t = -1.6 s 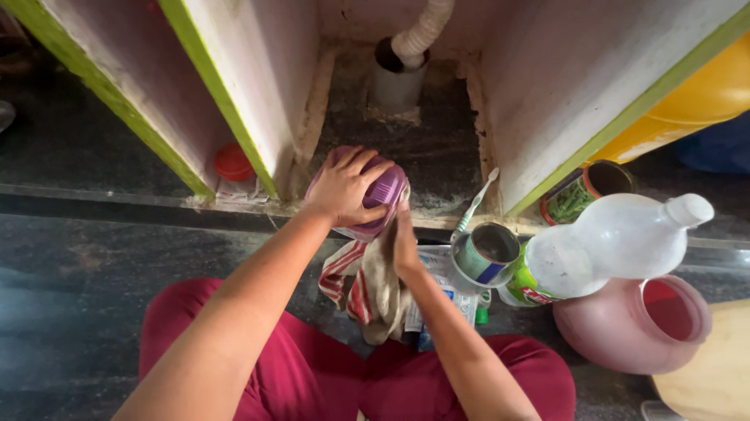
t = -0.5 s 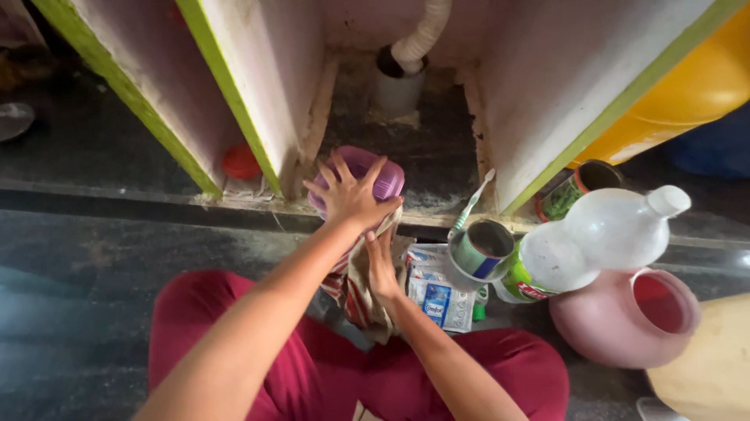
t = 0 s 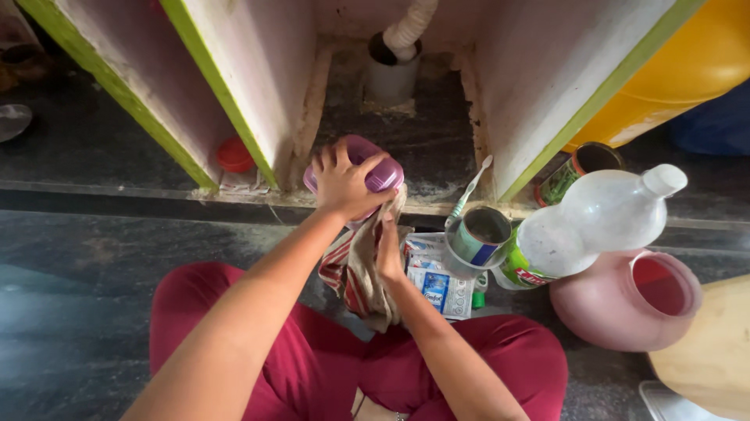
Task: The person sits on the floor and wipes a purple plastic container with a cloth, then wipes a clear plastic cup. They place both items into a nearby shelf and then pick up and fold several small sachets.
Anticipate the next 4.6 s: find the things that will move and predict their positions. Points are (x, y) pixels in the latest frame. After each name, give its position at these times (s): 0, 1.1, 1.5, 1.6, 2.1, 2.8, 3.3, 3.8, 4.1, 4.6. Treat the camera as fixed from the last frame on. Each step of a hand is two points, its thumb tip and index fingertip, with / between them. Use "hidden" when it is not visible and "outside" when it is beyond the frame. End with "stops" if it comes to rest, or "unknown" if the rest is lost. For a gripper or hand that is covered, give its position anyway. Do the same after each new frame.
purple-lidded floral plastic container: (355, 178) (350, 181) (351, 179) (349, 178) (349, 179) (350, 180) (349, 179) (348, 177) (348, 177) (369, 186)
left hand: (393, 194)/(385, 158) (383, 184)/(386, 150) (384, 186)/(381, 147) (384, 187)/(381, 148) (383, 184)/(381, 147) (383, 182)/(382, 147) (383, 181)/(381, 147) (380, 176)/(375, 146) (367, 155)/(336, 131) (384, 170)/(377, 139)
right hand: (389, 215)/(372, 207) (406, 201)/(391, 188) (385, 220)/(386, 204) (402, 198)/(385, 184) (401, 187)/(379, 179) (360, 237)/(385, 205) (364, 235)/(386, 207) (367, 237)/(385, 210) (374, 234)/(384, 205) (338, 264)/(370, 224)

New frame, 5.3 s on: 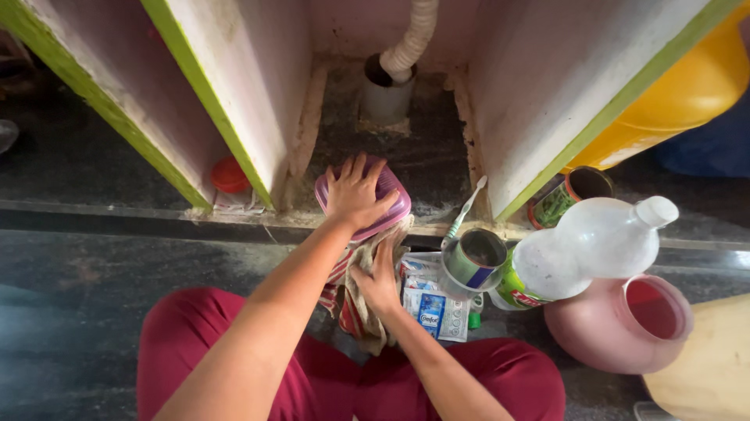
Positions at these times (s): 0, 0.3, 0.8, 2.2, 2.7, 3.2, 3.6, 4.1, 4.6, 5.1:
left hand: (396, 196)/(382, 159) (397, 198)/(382, 159) (396, 199)/(383, 159) (396, 193)/(384, 156) (397, 195)/(385, 157) (398, 196)/(387, 159) (401, 196)/(392, 159) (389, 248)/(399, 178) (395, 219)/(381, 160) (403, 203)/(375, 154)
right hand: (355, 266)/(387, 225) (379, 246)/(395, 220) (384, 246)/(395, 217) (383, 257)/(389, 232) (364, 265)/(390, 237) (362, 267)/(388, 238) (362, 268)/(382, 238) (372, 265)/(395, 237) (382, 243)/(404, 219) (358, 257)/(361, 233)

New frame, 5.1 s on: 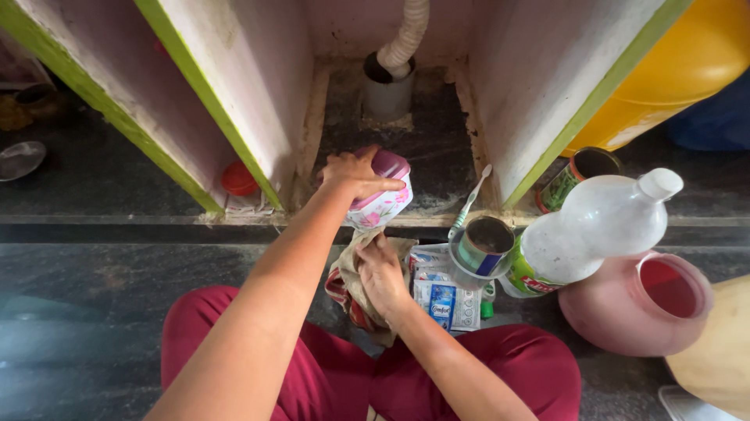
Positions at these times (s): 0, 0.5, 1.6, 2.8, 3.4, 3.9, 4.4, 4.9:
purple-lidded floral plastic container: (373, 189) (372, 188) (362, 200) (351, 196) (384, 204) (381, 194) (384, 203) (374, 193)
beige cloth with red stripes: (360, 287) (359, 289) (372, 284) (371, 285) (373, 290) (373, 272) (363, 286) (372, 289)
left hand: (403, 190)/(374, 144) (404, 185)/(372, 145) (380, 227)/(387, 163) (394, 208)/(356, 152) (399, 203)/(387, 150) (377, 190)/(385, 152) (385, 202)/(395, 156) (372, 187)/(368, 148)
right hand: (361, 247)/(363, 223) (365, 247)/(366, 221) (424, 234)/(427, 216) (416, 239)/(409, 235) (411, 241)/(405, 235) (397, 235)/(404, 219) (409, 229)/(379, 219) (387, 250)/(384, 258)

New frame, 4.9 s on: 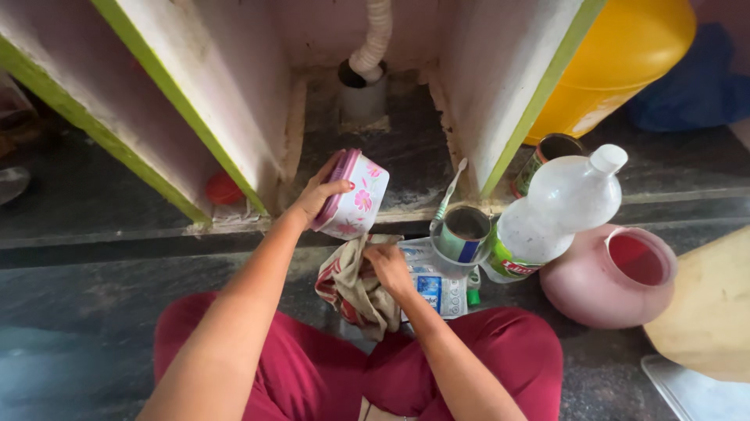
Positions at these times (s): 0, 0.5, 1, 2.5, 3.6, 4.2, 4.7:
purple-lidded floral plastic container: (352, 194) (365, 195) (371, 197) (361, 185) (330, 129) (312, 122) (302, 122)
left hand: (349, 187)/(343, 152) (371, 185)/(349, 156) (340, 209)/(340, 198) (388, 222)/(366, 170) (340, 126)/(322, 107) (320, 146)/(327, 120) (331, 219)/(336, 181)
right hand: (370, 248)/(368, 256) (373, 235)/(392, 199) (388, 239)/(394, 204) (398, 243)/(409, 186) (384, 237)/(406, 189) (381, 239)/(388, 201) (408, 218)/(401, 198)

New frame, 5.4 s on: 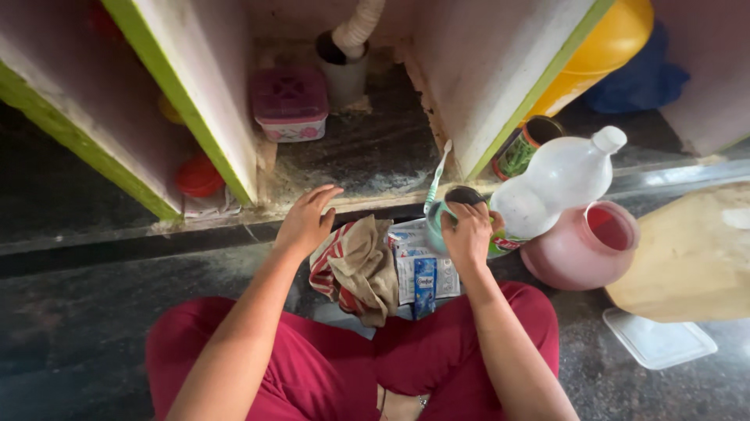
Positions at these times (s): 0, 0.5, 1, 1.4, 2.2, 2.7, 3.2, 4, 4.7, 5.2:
beige cloth with red stripes: (355, 268) (355, 268) (355, 268) (355, 268) (355, 268) (355, 268) (355, 268) (373, 261) (370, 255) (369, 273)
mint green and blue tin can: (455, 214) (436, 164) (419, 164) stops
clear plastic cup: (439, 240) (439, 240) (439, 240) (449, 226) (369, 219) (360, 212) (336, 194) (325, 189) (332, 193) (348, 213)
left hand: (334, 211)/(339, 188) (328, 215)/(335, 195) (325, 209)/(332, 193) (324, 209)/(331, 193) (370, 239)/(352, 181) (367, 227)/(337, 178) (313, 190)/(301, 179) (301, 185)/(296, 178) (299, 188)/(311, 188) (311, 191)/(338, 196)
right hand: (444, 213)/(447, 205) (428, 167)/(434, 157) (414, 167)/(422, 143) (420, 230)/(442, 230) (408, 218)/(403, 227) (410, 220)/(398, 223) (390, 239)/(391, 232) (421, 239)/(413, 230) (425, 237)/(404, 209) (400, 233)/(398, 205)

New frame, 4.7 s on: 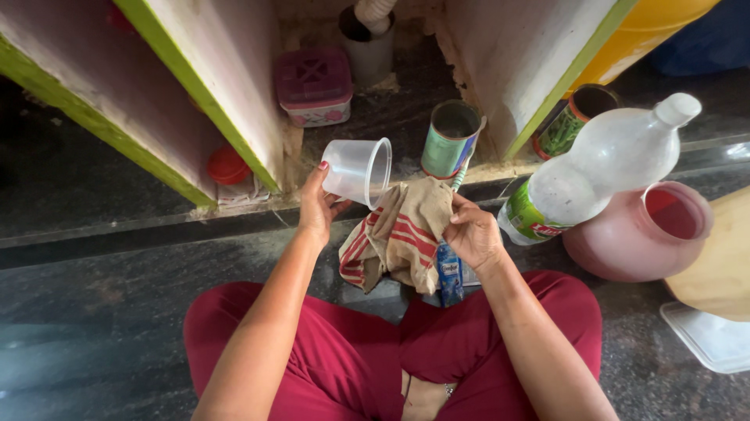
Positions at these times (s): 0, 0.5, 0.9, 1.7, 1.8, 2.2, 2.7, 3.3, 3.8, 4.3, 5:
beige cloth with red stripes: (396, 236) (396, 254) (392, 264) (396, 236) (397, 238) (396, 242) (398, 227) (394, 246) (395, 248) (390, 255) (387, 261)
clear plastic cup: (356, 172) (373, 192) (372, 188) (356, 175) (357, 176) (356, 176) (354, 173) (393, 186) (406, 195) (406, 196) (399, 200)
left hand: (322, 167)/(335, 166) (334, 171)/(363, 175) (335, 171)/(357, 178) (314, 165)/(344, 170) (315, 166)/(343, 170) (315, 167)/(341, 171) (319, 165)/(328, 165) (365, 180)/(359, 155) (394, 200)/(388, 167) (394, 200)/(390, 171) (391, 208)/(383, 177)
right hand: (456, 218)/(432, 187) (429, 213)/(426, 184) (432, 232)/(441, 239) (448, 195)/(451, 170) (431, 219)/(446, 176) (443, 219)/(447, 215) (447, 223)/(436, 221) (454, 177)/(418, 178) (437, 198)/(407, 184) (402, 238)/(396, 196) (395, 239)/(390, 209)

